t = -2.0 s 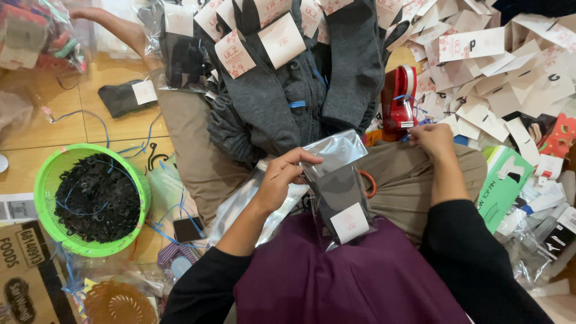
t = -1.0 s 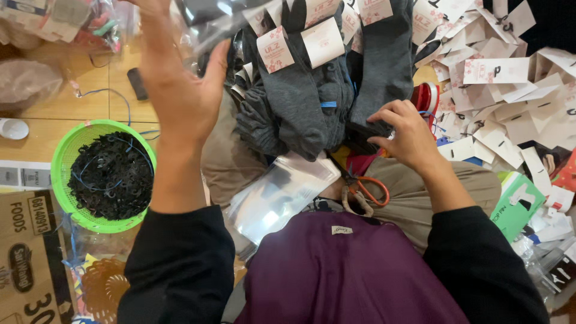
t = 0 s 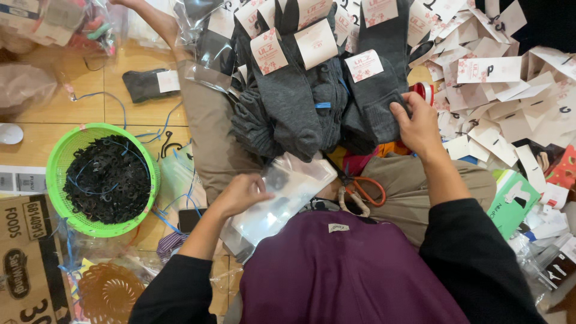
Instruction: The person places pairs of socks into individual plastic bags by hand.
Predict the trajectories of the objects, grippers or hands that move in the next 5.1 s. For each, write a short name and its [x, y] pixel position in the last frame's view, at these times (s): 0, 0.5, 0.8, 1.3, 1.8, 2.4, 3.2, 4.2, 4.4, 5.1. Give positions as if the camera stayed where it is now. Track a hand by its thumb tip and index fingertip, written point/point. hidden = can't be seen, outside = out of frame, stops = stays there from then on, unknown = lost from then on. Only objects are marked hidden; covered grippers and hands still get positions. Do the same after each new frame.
dark gray socks with card label: [376, 95] [371, 92] [377, 131] [325, 198] [322, 141] [328, 149] [332, 208] [375, 165] [360, 173] [341, 217]
clear plastic bag: [277, 200] [260, 153] [229, 117] [301, 114] [305, 124] [339, 163] [327, 226] [369, 174] [358, 200] [342, 206]
left hand: [272, 194]/[262, 192] [227, 155]/[240, 148] [213, 111]/[219, 121] [289, 161]/[329, 126] [314, 164]/[325, 137] [302, 165]/[344, 165] [317, 171]/[317, 145] [338, 213]/[343, 207] [321, 197]/[330, 195] [320, 167]/[328, 171]
right hand: [393, 103]/[395, 99] [376, 92]/[393, 81] [394, 140]/[410, 124] [344, 189]/[340, 169] [346, 191]/[330, 166] [332, 210]/[317, 210] [342, 187]/[345, 149] [429, 137]/[438, 117] [378, 227]/[373, 207] [381, 171]/[372, 168]

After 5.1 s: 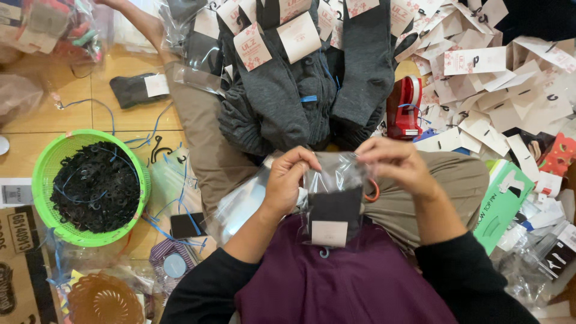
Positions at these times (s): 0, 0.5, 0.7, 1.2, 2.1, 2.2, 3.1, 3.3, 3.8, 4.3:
dark gray socks with card label: [333, 212] [333, 203] [338, 203] [339, 198] [186, 18] [189, 14] [164, 25] stops
clear plastic bag: [334, 200] [335, 193] [341, 192] [341, 188] [186, 24] [187, 18] [166, 28] stops
dark gray socks with card label: [364, 61] [364, 61] [364, 61] [364, 61] [367, 59] [368, 59] [365, 86] [361, 84] [363, 109] [332, 181]
clear plastic bag: hidden hidden hidden hidden [271, 199] [271, 199] [272, 202] [268, 204] [223, 125] [250, 118]
left hand: [310, 161]/[318, 165] [331, 167]/[320, 160] [341, 176]/[328, 160] [342, 171]/[329, 158] [229, 44]/[133, 11] [227, 82]/[178, 69] [266, 201]/[257, 195] [264, 212]/[262, 221] [195, 127]/[206, 133] [251, 113]/[275, 123]
right hand: [372, 162]/[363, 160] [415, 124]/[418, 130] [415, 123]/[419, 127] [417, 142]/[422, 143] [356, 135]/[359, 116] [360, 125]/[359, 116] [380, 91]/[379, 86] [367, 80]/[379, 68] [370, 125]/[384, 98] [349, 188]/[333, 166]

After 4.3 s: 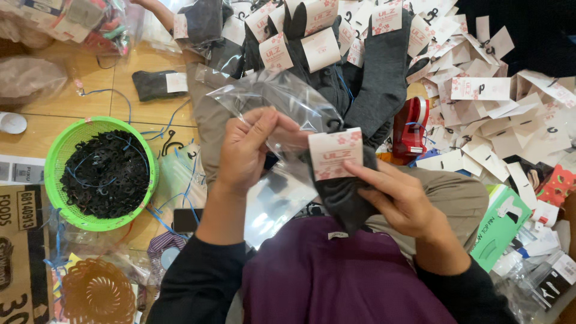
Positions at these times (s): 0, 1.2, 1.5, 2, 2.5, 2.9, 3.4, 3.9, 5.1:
dark gray socks with card label: [344, 178] [342, 125] [321, 127] [329, 132] [321, 171] [328, 181] [338, 191] [345, 152] [347, 215]
clear plastic bag: [275, 112] [305, 84] [302, 100] [325, 137] [318, 185] [327, 193] [336, 205] [344, 171] [347, 203]
left hand: [273, 110]/[294, 122] [336, 161]/[349, 136] [314, 137]/[335, 125] [321, 149]/[346, 154] [317, 138]/[315, 128] [340, 163]/[335, 119] [354, 172]/[348, 143] [340, 186]/[342, 181] [323, 159]/[336, 162]
right hand: [356, 190]/[343, 167] [343, 176]/[342, 143] [336, 185]/[319, 157] [347, 196]/[331, 180] [326, 247]/[320, 235] [354, 158]/[363, 133] [359, 152]/[366, 130] [388, 193]/[399, 155] [420, 145]/[420, 148]

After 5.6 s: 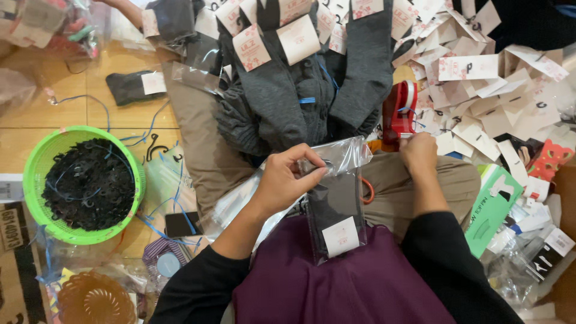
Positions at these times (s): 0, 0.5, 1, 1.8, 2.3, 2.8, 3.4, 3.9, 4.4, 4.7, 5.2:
dark gray socks with card label: [336, 212] [316, 152] [179, 23] [187, 47] stops
clear plastic bag: [336, 200] [317, 148] [178, 30] [182, 53] stops
dark gray socks with card label: [366, 61] [366, 61] [366, 61] [366, 61] [366, 61] [366, 61] [365, 59] [361, 85] [353, 81] [350, 97] [313, 161]
clear plastic bag: hidden hidden [265, 204] [269, 199] [270, 194] [264, 197] [197, 151] [232, 121] [241, 119] [243, 112] [270, 101]
left hand: [323, 171]/[322, 163] [299, 153]/[298, 130] [202, 102]/[183, 84] [246, 185]/[231, 182] [243, 184]/[238, 182] [255, 184]/[237, 186] [171, 141]/[182, 136] [210, 129]/[221, 115] [239, 122]/[239, 120] [215, 107]/[220, 113] [254, 108]/[265, 101]
right hand: [401, 138]/[405, 142] [334, 165]/[353, 169] [342, 142]/[341, 123] unknown

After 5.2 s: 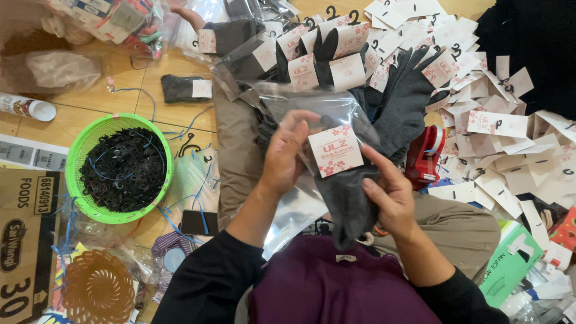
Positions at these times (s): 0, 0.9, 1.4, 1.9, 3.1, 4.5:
dark gray socks with card label: [345, 182] [336, 126] [349, 153] [339, 182] [341, 177] [373, 235]
clear plastic bag: [315, 121] [322, 100] [343, 150] [336, 184] [340, 186] [379, 207]
left hand: [302, 125]/[312, 121] [349, 163]/[357, 143] [337, 152]/[357, 155] [326, 137]/[327, 132] [342, 166]/[339, 145] [368, 196]/[381, 185]
right hand: [362, 180]/[365, 147] [348, 190]/[334, 156] [366, 217]/[352, 196] [337, 258]/[331, 257] [354, 231]/[348, 203] [413, 197]/[405, 186]

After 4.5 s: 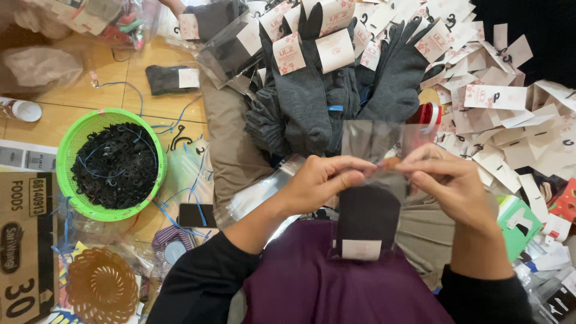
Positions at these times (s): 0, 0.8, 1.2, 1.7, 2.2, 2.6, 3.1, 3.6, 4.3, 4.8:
dark gray socks with card label: [367, 219] [358, 210] [359, 210] [356, 195] [225, 34] [226, 47] stops
clear plastic bag: [371, 191] [358, 203] [359, 201] [359, 187] [226, 40] [226, 49] stops
dark gray socks with card label: [394, 79] [394, 79] [394, 79] [394, 79] [397, 84] [394, 91] [385, 98] [392, 140] [331, 191] [319, 138]
clear plastic bag: hidden hidden hidden hidden [290, 195] [284, 201] [284, 217] [249, 106] [330, 119] [297, 104]
left hand: [362, 179]/[375, 167] [331, 177]/[352, 174] [349, 181]/[353, 174] [349, 167]/[354, 146] [268, 130]/[259, 129] [263, 181]/[257, 183] [269, 203]/[269, 204] [216, 112]/[226, 104] [307, 141]/[333, 118] [309, 145]/[335, 114]
right hand: [409, 178]/[400, 167] [431, 152]/[433, 152] [432, 167]/[439, 167] [370, 174]/[387, 171] [378, 132]/[376, 117] [400, 112]/[399, 107] [388, 102]/[407, 92] [402, 159]/[416, 124] [352, 196]/[347, 172] [340, 182]/[330, 154]

